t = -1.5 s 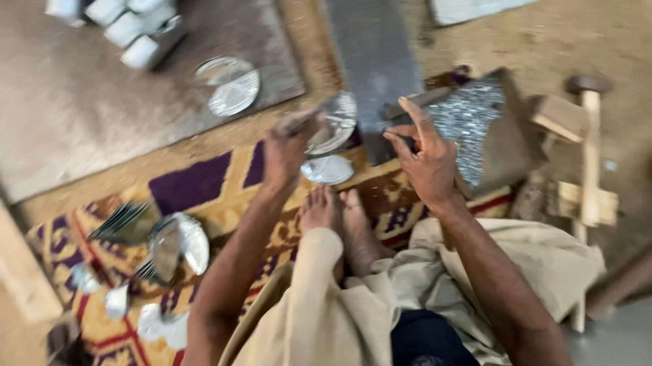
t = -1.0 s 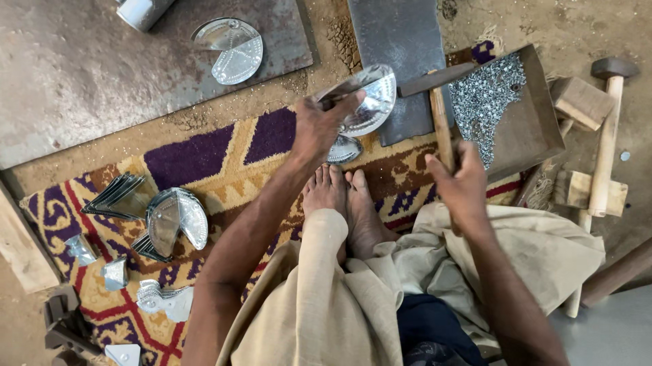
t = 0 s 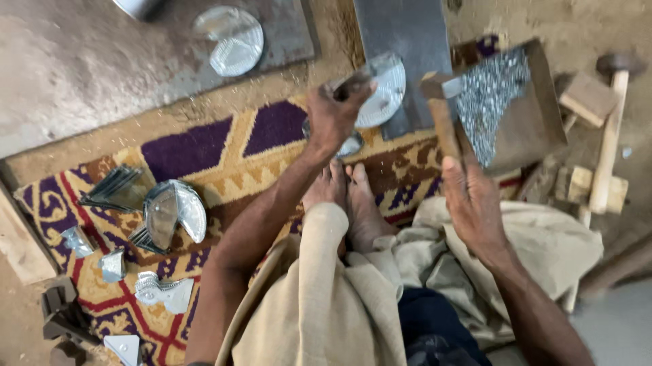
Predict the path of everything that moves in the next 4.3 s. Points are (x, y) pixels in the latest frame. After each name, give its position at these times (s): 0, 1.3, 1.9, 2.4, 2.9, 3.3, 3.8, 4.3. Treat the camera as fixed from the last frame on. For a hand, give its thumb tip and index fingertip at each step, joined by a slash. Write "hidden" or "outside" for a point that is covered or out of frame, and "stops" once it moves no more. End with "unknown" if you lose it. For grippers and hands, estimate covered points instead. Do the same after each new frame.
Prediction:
wooden-handled cross-peen hammer: (448, 137) (446, 142) (486, 134) (442, 136) (446, 132) stops
shiny embossed metal corner piece: (377, 89) (378, 89) (375, 85) (371, 89) (355, 90) (358, 107) (356, 113) (351, 125)
left hand: (368, 87)/(362, 80) (371, 86)/(366, 79) (369, 81)/(364, 76) (369, 79)/(364, 79) (330, 77)/(335, 83) (340, 87)/(341, 91) (343, 95)/(340, 100) (341, 105)/(336, 112)
right hand: (452, 167)/(441, 178) (444, 163)/(438, 158) (478, 170)/(462, 192) (442, 156)/(430, 181) (481, 141)/(486, 138) (485, 154)/(488, 148) (507, 141)/(528, 128) (399, 106)/(425, 63)

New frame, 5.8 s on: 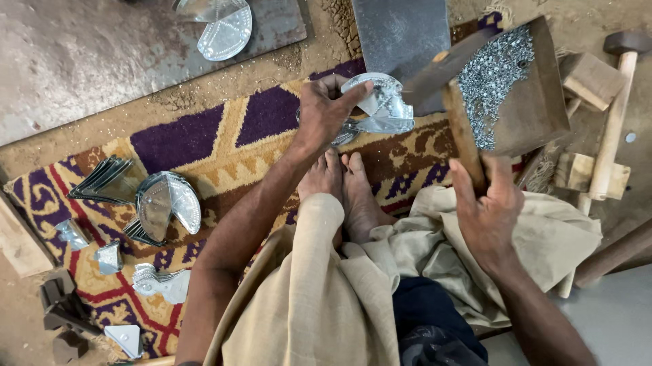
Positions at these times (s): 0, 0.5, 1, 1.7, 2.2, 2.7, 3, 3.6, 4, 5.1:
wooden-handled cross-peen hammer: (463, 132) (462, 149) (428, 110) (420, 117) (420, 117) (420, 117) (420, 117) (420, 117) (420, 117) (468, 134)
shiny embossed metal corner piece: (378, 105) (379, 100) (313, 60) (216, 18) stops
shiny embossed metal corner piece: (344, 133) (344, 133) (344, 133) (344, 133) (344, 133) (327, 125) (325, 119) (330, 122) (327, 121) (388, 97)
left hand: (367, 85)/(363, 94) (363, 88)/(360, 94) (288, 43)/(286, 46) (291, 87)/(262, 50) (329, 143)/(311, 109) (322, 132)/(307, 116) (306, 112)/(301, 110) (312, 103)/(309, 98) (312, 106)/(310, 102) (360, 86)/(357, 99)
right hand: (452, 163)/(460, 166) (465, 181)/(462, 173) (439, 130)/(428, 153) (480, 128)/(484, 122) (494, 135)/(520, 113) (422, 93)/(448, 58) (406, 108)/(454, 56) (451, 130)/(478, 117) (451, 128)/(477, 117) (462, 153)/(453, 178)

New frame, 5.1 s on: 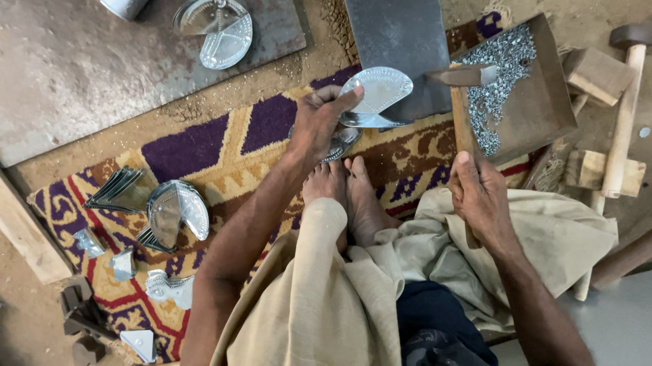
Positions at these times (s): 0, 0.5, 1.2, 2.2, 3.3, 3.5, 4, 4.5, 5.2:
wooden-handled cross-peen hammer: (463, 132) (442, 133) (559, 149) (442, 127) (442, 127) (442, 127) (463, 124) (449, 138) (431, 127)
shiny embossed metal corner piece: (376, 99) (374, 98) (371, 94) (324, 111) (339, 85) (350, 85) (359, 77) (370, 82) (372, 80)
left hand: (359, 90)/(357, 103) (361, 90)/(359, 101) (354, 87)/(347, 97) (307, 79)/(315, 75) (332, 83)/(327, 70) (343, 81)/(340, 77) (359, 78)/(355, 73) (364, 79)/(359, 72) (366, 77)/(362, 69)
right hand: (463, 153)/(457, 178) (460, 162)/(458, 188) (514, 176)/(494, 174) (476, 110)/(481, 108) (390, 95)/(396, 82) (415, 118)/(457, 83) (454, 151)/(445, 156) (445, 161)/(444, 162) (440, 156)/(438, 172)

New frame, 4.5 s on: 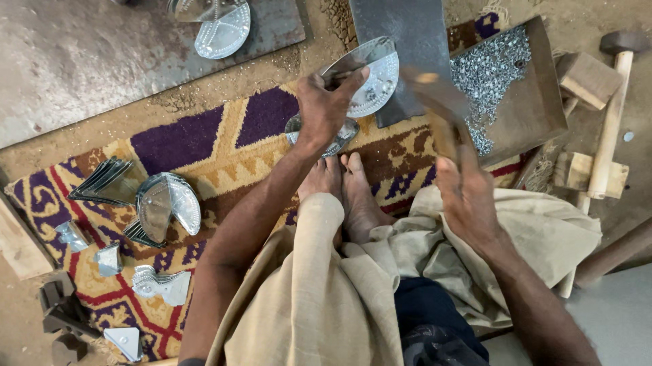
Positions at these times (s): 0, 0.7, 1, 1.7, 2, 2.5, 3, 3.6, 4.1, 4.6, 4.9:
wooden-handled cross-peen hammer: (444, 137) (427, 125) (426, 125) (429, 120) (434, 120) (439, 122) (439, 122) (439, 122) (466, 128) (431, 133) (448, 139)
shiny embossed metal corner piece: (368, 78) (370, 76) (370, 76) (370, 70) (361, 69) (338, 86) (347, 105) (351, 117) (374, 108) stops
left hand: (362, 74)/(357, 67) (364, 73)/(360, 64) (366, 73)/(361, 61) (368, 67)/(363, 57) (361, 64)/(351, 50) (320, 70)/(325, 79) (334, 82)/(333, 85) (340, 96)/(339, 100) (362, 87)/(360, 96) stops
right hand: (441, 159)/(440, 161) (436, 154)/(432, 170) (437, 154)/(433, 163) (434, 155)/(439, 158) (426, 142)/(417, 163) (474, 86)/(473, 85) (486, 101)/(519, 74) (411, 124)/(464, 81) (454, 150)/(451, 164) (445, 161)/(443, 180) (450, 163)/(448, 153)

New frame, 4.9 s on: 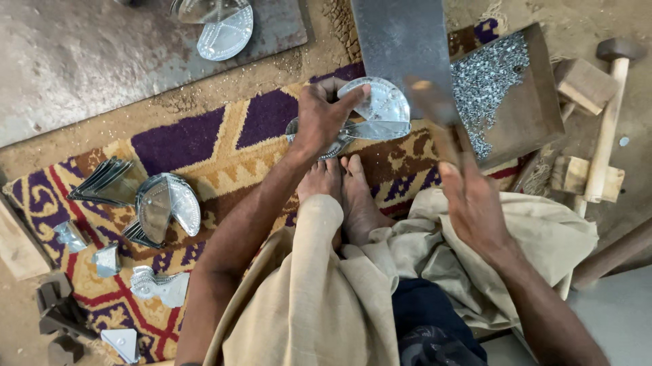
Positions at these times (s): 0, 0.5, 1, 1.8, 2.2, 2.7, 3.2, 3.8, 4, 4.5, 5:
wooden-handled cross-peen hammer: (446, 142) (461, 123) (442, 130) (438, 121) (438, 121) (438, 121) (438, 121) (438, 121) (446, 116) (459, 136) (461, 138)
shiny embossed metal corner piece: (375, 110) (377, 104) (375, 105) (214, 25) stops
shiny embossed metal corner piece: (335, 145) (335, 145) (335, 145) (335, 145) (319, 127) (337, 104) (342, 107) (361, 102) (377, 98) stops
left hand: (363, 91)/(360, 98) (362, 85)/(360, 88) (366, 87)/(361, 90) (291, 78)/(245, 42) (294, 126)/(290, 121) (315, 100)/(317, 102) (322, 98)/(323, 102) (344, 94)/(341, 102) (357, 89)/(355, 98) stops
right hand: (449, 166)/(447, 156) (454, 156)/(453, 177) (442, 156)/(439, 179) (477, 137)/(480, 128) (479, 140)/(484, 135) (493, 139)/(494, 134) (484, 124)/(488, 120) (425, 123)/(458, 104) (433, 142)/(444, 147) (464, 168)/(449, 182) (454, 162)/(458, 165)

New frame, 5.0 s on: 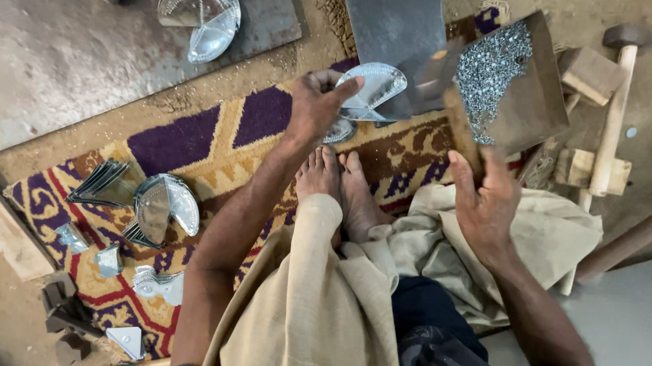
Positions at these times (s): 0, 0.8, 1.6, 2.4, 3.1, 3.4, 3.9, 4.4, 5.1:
wooden-handled cross-peen hammer: (461, 132) (445, 122) (437, 116) (438, 108) (448, 126) (453, 133) (444, 123) (442, 129) (438, 123)
shiny embossed metal corner piece: (371, 93) (364, 84) (322, 78) (347, 78) (367, 75) (369, 74) (367, 73) (367, 74) (343, 89)
left hand: (356, 81)/(353, 90) (345, 78)/(342, 85) (317, 77)/(304, 66) (341, 75)/(335, 68) (362, 70)/(357, 60) (363, 68)/(359, 59) (365, 64)/(359, 54) (364, 66)/(357, 58) (320, 71)/(321, 77)
right hand: (453, 157)/(458, 160) (441, 149)/(430, 170) (491, 95)/(500, 88) (426, 120)/(458, 105) (450, 152)/(443, 174) (446, 159)/(438, 162) (438, 155)/(438, 169) (440, 145)/(431, 170) (480, 94)/(480, 90)

